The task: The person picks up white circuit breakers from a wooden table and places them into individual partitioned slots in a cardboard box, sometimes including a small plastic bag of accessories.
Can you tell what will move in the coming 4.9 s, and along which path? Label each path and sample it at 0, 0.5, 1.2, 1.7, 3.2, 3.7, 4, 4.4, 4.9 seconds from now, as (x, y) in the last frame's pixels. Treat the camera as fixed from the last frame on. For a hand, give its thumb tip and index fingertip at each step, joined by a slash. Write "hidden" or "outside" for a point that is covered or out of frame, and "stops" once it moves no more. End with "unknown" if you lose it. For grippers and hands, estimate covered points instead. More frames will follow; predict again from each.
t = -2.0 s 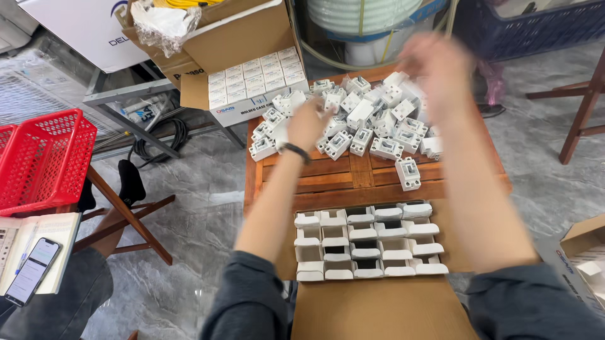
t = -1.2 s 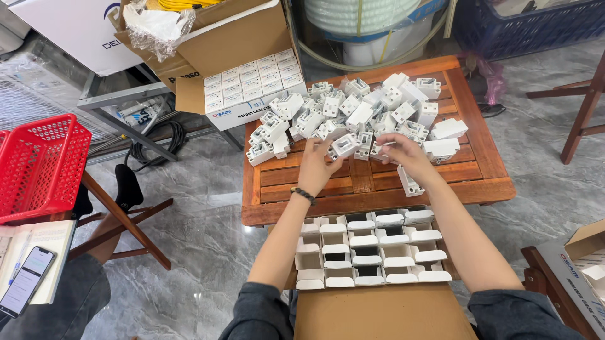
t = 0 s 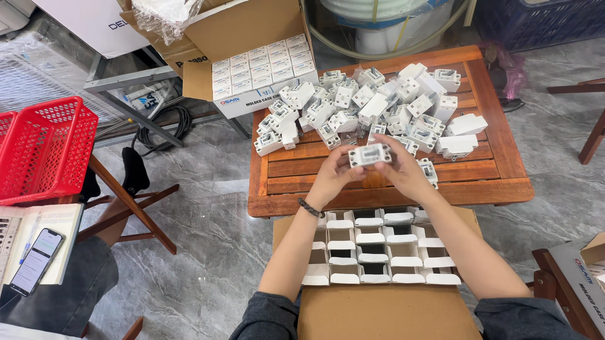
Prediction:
white circuit breaker: (370, 155) (362, 165) (374, 163) (367, 163) (364, 153) (363, 155) (360, 152) (365, 150) (365, 151)
left hand: (364, 167)/(358, 146) (369, 166)/(353, 157) (371, 178)/(372, 152) (364, 166)/(364, 152) (362, 168)/(351, 140) (371, 170)/(360, 152) (370, 169)/(358, 155) (366, 167)/(353, 145) (362, 166)/(352, 142)
right hand: (375, 163)/(374, 137) (366, 176)/(363, 154) (374, 157)/(372, 150) (375, 180)/(369, 150) (384, 160)/(382, 143) (381, 163)/(374, 151) (380, 164)/(373, 153) (386, 164)/(386, 132) (379, 159)/(376, 147)

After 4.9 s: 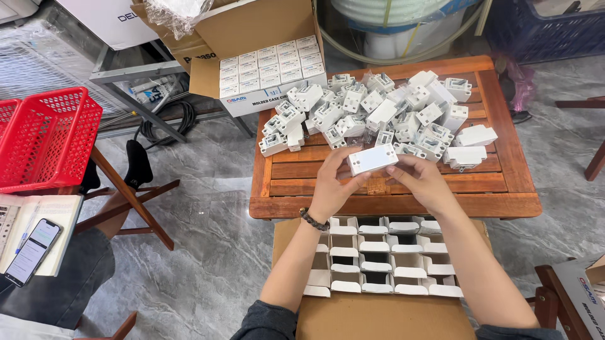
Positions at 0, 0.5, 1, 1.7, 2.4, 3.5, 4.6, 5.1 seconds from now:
white circuit breaker: (372, 160) (369, 171) (375, 165) (377, 163) (373, 159) (363, 183) (367, 192) (367, 192)
left hand: (369, 174)/(359, 149) (378, 181)/(371, 153) (375, 178)/(355, 143) (367, 174)/(358, 147) (368, 171)/(357, 145) (356, 196)/(355, 176) (341, 219)/(344, 209) (340, 228)/(341, 224)
right hand: (386, 168)/(382, 156) (374, 172)/(369, 168) (390, 166)/(384, 165) (395, 166)/(389, 156) (393, 161)/(385, 150) (367, 195)/(372, 181) (392, 227)/(385, 209) (388, 240)/(381, 220)

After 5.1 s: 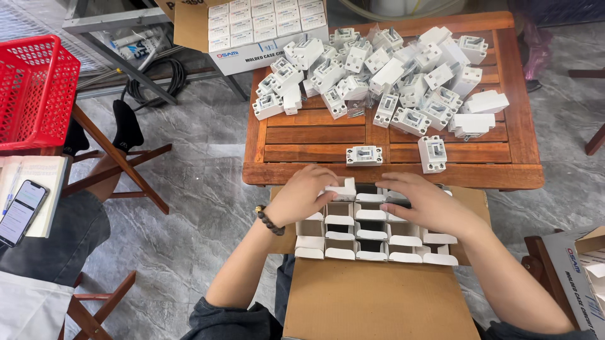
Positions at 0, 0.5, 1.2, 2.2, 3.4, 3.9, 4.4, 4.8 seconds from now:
white circuit breaker: (364, 155) (364, 155) (364, 155) (364, 155) (371, 160) (394, 139) (377, 124) (380, 130)
small white product box: (340, 192) (366, 185) (407, 120) (396, 133) (396, 132) (388, 150) (388, 142) (387, 140)
left hand: (335, 193)/(336, 190) (349, 156)/(354, 169) (399, 125)/(386, 114) (372, 133)/(372, 133) (361, 168)/(372, 148) (387, 141)/(396, 119) (369, 131)/(376, 105) (373, 138)/(380, 121)
right hand: (384, 206)/(378, 186) (388, 195)/(376, 145) (403, 139)/(423, 116) (407, 125)/(421, 113) (396, 147)/(394, 124) (393, 157)/(392, 137) (388, 157)/(393, 119) (389, 156)/(391, 118)

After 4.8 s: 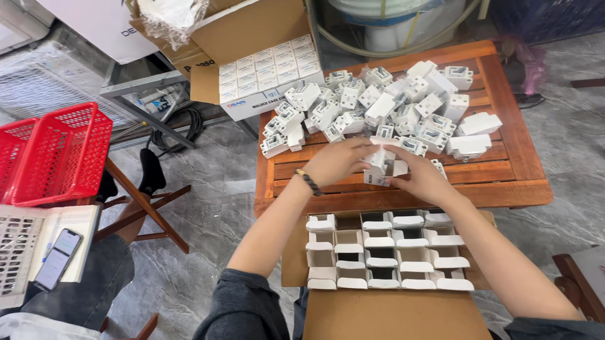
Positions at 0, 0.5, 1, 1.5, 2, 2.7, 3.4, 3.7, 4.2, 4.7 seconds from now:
small white product box: (380, 168) (379, 163) (377, 163) (371, 163) (373, 157) stops
small plastic bag of screws: hidden hidden hidden hidden hidden (422, 128) (382, 166) (380, 176) (384, 167) (380, 175)
left hand: (369, 167)/(375, 151) (372, 172)/(379, 159) (371, 172)/(368, 164) (360, 171)/(362, 160) (334, 210)/(334, 202) (326, 216)/(328, 210) (387, 179)/(384, 155) (369, 181)/(372, 174) (375, 176)/(377, 167) (381, 183)/(376, 186)
right hand: (387, 182)/(385, 147) (389, 180)/(386, 154) (388, 178)/(389, 170) (389, 177)/(384, 162) (407, 186)/(403, 169) (417, 128)/(422, 122) (399, 168)/(398, 163) (392, 183)/(389, 166) (395, 174)/(397, 171) (380, 193)/(381, 183)

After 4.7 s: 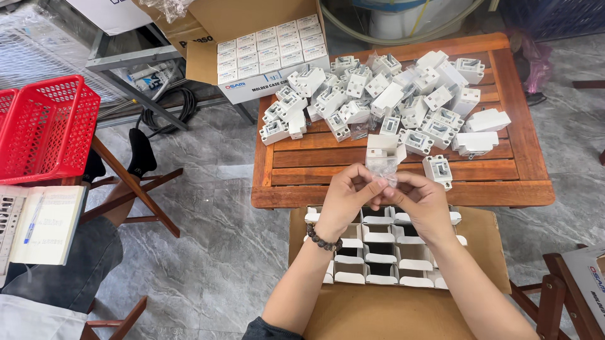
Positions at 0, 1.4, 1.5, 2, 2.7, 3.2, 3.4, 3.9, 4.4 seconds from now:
small plastic bag of screws: (383, 173) (379, 181) (375, 181) (380, 177) (375, 176) (384, 181) (383, 186) (384, 192) (389, 192)
left hand: (383, 181)/(378, 184) (377, 180)/(377, 174) (373, 176)/(374, 171) (377, 183)/(369, 159) (370, 178)/(366, 152) (377, 193)/(380, 180) (380, 196)/(378, 186) (381, 197)/(379, 187) (378, 190)/(385, 184)
right hand: (382, 191)/(384, 182) (396, 180)/(386, 170) (382, 192)/(379, 182) (384, 191)/(383, 183) (388, 190)/(384, 182) (393, 191)/(396, 183) (390, 192)/(395, 186) (386, 193)/(393, 184) (400, 185)/(400, 184)

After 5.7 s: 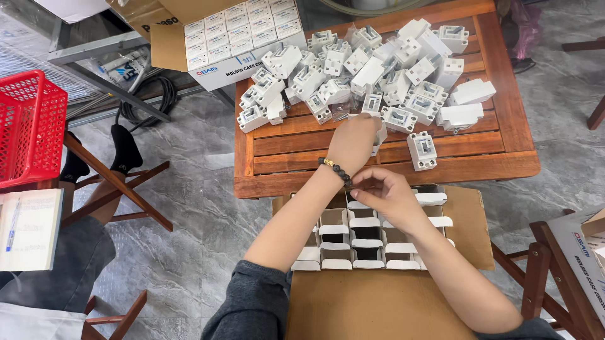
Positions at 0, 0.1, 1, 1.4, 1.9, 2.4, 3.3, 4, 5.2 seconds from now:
small white product box: (374, 137) (374, 137) (359, 138) (358, 140) (359, 146) (355, 145) (360, 144) (315, 197) (329, 203)
left hand: (366, 136)/(376, 134) (368, 139)/(374, 135) (340, 136)/(342, 123) (347, 138)/(347, 125) (345, 152)/(358, 138) (350, 149)/(360, 138) (355, 151)/(361, 142) (302, 204)/(305, 175) (335, 212)/(341, 191)
right hand: (351, 195)/(353, 183) (353, 196)/(354, 183) (384, 130)/(378, 116) (366, 137)/(365, 125) (380, 141)/(370, 131) (370, 147)/(365, 140) (372, 157)/(369, 150) (354, 242)/(349, 219) (356, 242)/(356, 219)

